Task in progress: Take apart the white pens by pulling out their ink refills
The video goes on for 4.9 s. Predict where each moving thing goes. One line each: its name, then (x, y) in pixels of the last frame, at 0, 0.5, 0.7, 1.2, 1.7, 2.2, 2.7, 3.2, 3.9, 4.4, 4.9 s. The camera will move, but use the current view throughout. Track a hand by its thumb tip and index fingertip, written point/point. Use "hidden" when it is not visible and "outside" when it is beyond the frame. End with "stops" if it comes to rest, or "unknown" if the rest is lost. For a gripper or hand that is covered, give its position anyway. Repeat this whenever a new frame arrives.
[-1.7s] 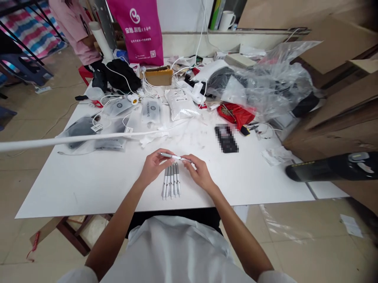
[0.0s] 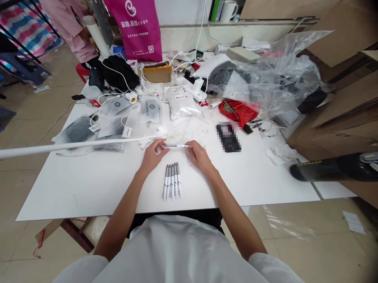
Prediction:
white pen with gray grip: (177, 146) (177, 147) (177, 147) (180, 146) (180, 143) (179, 148) (180, 148) (179, 147) (178, 148) (183, 140) (182, 143)
left hand: (169, 148)/(167, 144) (163, 144)/(162, 154) (165, 145)/(164, 152) (166, 147)/(166, 145) (161, 143)/(160, 142) (170, 150)/(167, 147) (169, 151)/(171, 151) (168, 151)/(170, 150) (167, 151)/(169, 151) (174, 143)/(175, 144) (174, 146)/(176, 146)
right hand: (188, 149)/(184, 147) (189, 149)/(183, 143) (185, 149)/(183, 145) (187, 148)/(184, 147) (191, 146)/(187, 146) (187, 150)/(183, 148) (188, 149)/(185, 148) (189, 150)/(185, 148) (184, 149)/(182, 148) (189, 141)/(187, 140) (189, 143)/(186, 143)

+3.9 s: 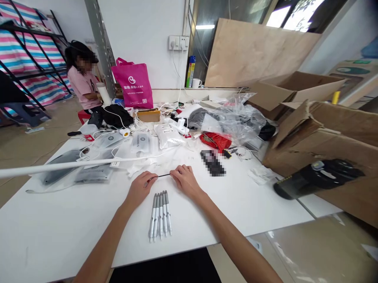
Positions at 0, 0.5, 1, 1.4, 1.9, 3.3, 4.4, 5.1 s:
white pen with gray grip: (166, 175) (171, 166) (170, 170) (170, 171) (168, 174) stops
left hand: (156, 178)/(158, 178) (163, 169)/(164, 171) (163, 172)/(164, 172) (162, 172)/(165, 173) (166, 176)/(169, 174) (163, 174)/(166, 174) (164, 175)/(166, 174) (166, 177)/(168, 176)
right hand: (172, 175)/(170, 174) (177, 167)/(175, 167) (177, 169)/(174, 170) (173, 173)/(172, 170) (170, 178)/(167, 174) (173, 174)/(170, 175) (173, 175)/(169, 172) (171, 177)/(168, 176)

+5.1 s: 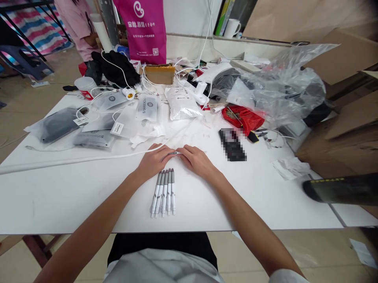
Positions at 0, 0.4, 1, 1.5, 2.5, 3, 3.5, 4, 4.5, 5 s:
white pen with gray grip: (176, 153) (177, 151) (176, 148) (178, 154) (174, 154) (175, 154) (176, 154) (176, 149) (182, 147) (207, 142)
left hand: (174, 154)/(175, 154) (170, 151)/(174, 150) (168, 149)/(171, 149) (175, 155)/(176, 153) (173, 154)/(173, 153) (173, 155)/(173, 154) (174, 155)/(174, 155) (172, 151)/(171, 147) (172, 149)/(170, 146) (174, 153)/(175, 147)
right hand: (180, 155)/(175, 153) (182, 153)/(180, 151) (185, 151)/(182, 150) (179, 156)/(178, 152) (179, 157)/(176, 156) (180, 156)/(176, 157) (180, 156)/(176, 155) (182, 151)/(180, 152) (187, 146)/(185, 144) (227, 128)/(212, 139)

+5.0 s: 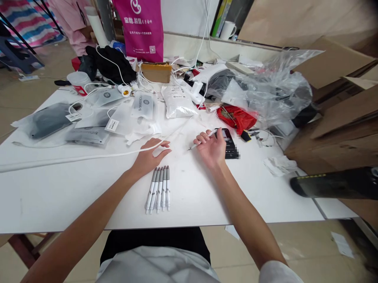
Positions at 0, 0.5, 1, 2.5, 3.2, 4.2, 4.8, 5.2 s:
white pen with gray grip: (202, 140) (207, 139) (201, 143) (171, 154) (149, 153) (174, 144) (165, 146) (165, 146)
left hand: (170, 150)/(170, 144) (169, 149)/(171, 146) (174, 157)/(176, 147) (159, 143)/(160, 139) (158, 144)/(161, 137) (161, 144)/(155, 151) (163, 168)/(148, 170) (161, 169)/(154, 171)
right hand: (221, 126)/(207, 137) (230, 124)/(218, 139) (220, 128)/(215, 142) (167, 160)/(165, 151) (154, 191)/(149, 169) (167, 159)/(169, 148) (166, 159)/(166, 153) (166, 160)/(164, 150)

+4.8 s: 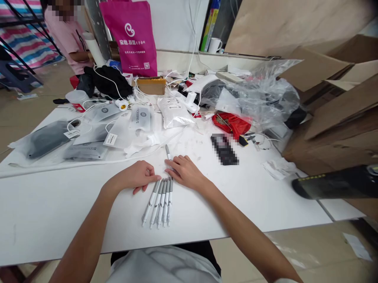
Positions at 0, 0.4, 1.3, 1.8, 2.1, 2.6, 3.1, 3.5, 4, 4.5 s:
white pen with gray grip: (151, 202) (151, 202) (149, 196) (170, 160) (172, 164) (173, 158) (172, 160) stops
left hand: (164, 180)/(149, 184) (162, 182)/(155, 184) (153, 185)/(152, 182) (163, 158)/(162, 155) (161, 160)/(161, 165) (168, 162)/(166, 154) (163, 162)/(162, 157) (163, 163)/(163, 158) (164, 164)/(162, 159) (161, 161)/(160, 164)
right hand: (167, 171)/(166, 164) (166, 171)/(163, 161) (172, 164)/(166, 159) (175, 159)/(171, 167) (174, 159)/(172, 170) (174, 160)/(171, 161) (176, 163)/(171, 159) (175, 163)/(172, 160) (175, 162)/(174, 160) (177, 161)/(170, 156)

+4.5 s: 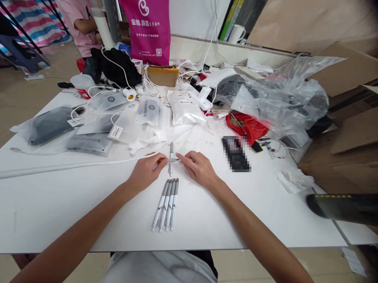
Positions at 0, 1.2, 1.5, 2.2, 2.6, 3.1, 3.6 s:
white pen with gray grip: (177, 160) (180, 152) (179, 154) (177, 161) (177, 160) (177, 160) (177, 165)
left hand: (168, 160)/(166, 163) (161, 155)/(166, 150) (162, 157)/(168, 153) (172, 165)/(173, 161) (169, 163)/(170, 163) (168, 163)/(172, 161) (174, 168)/(176, 165)
right hand: (184, 162)/(177, 155) (191, 155)/(187, 153) (189, 156)/(185, 154) (185, 162)/(178, 160) (187, 161)/(179, 158) (187, 161)/(181, 158) (183, 165)/(177, 164)

